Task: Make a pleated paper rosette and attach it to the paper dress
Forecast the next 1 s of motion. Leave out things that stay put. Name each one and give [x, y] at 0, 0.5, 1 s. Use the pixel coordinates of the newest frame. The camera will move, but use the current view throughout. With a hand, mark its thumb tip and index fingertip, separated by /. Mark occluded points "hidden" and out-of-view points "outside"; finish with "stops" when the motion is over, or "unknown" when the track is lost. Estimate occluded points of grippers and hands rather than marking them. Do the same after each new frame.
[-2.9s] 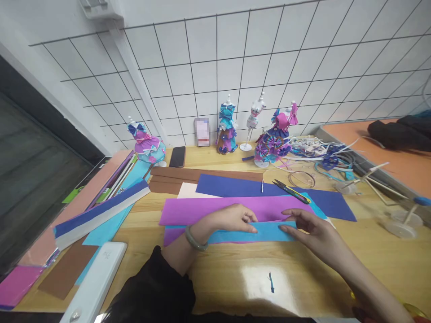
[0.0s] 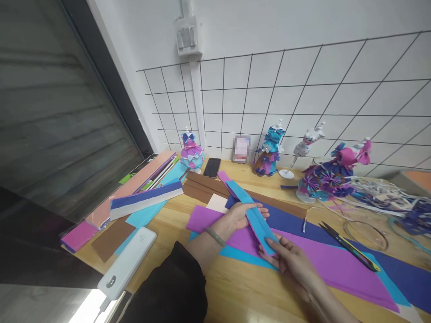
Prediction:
light blue paper strip: [255, 218] [260, 209] [261, 212]
left hand: [258, 205]/[262, 206] [266, 210]/[269, 212] [263, 205]/[267, 207]
right hand: [268, 240]/[266, 235] [272, 228]/[279, 226] [272, 233]/[277, 230]

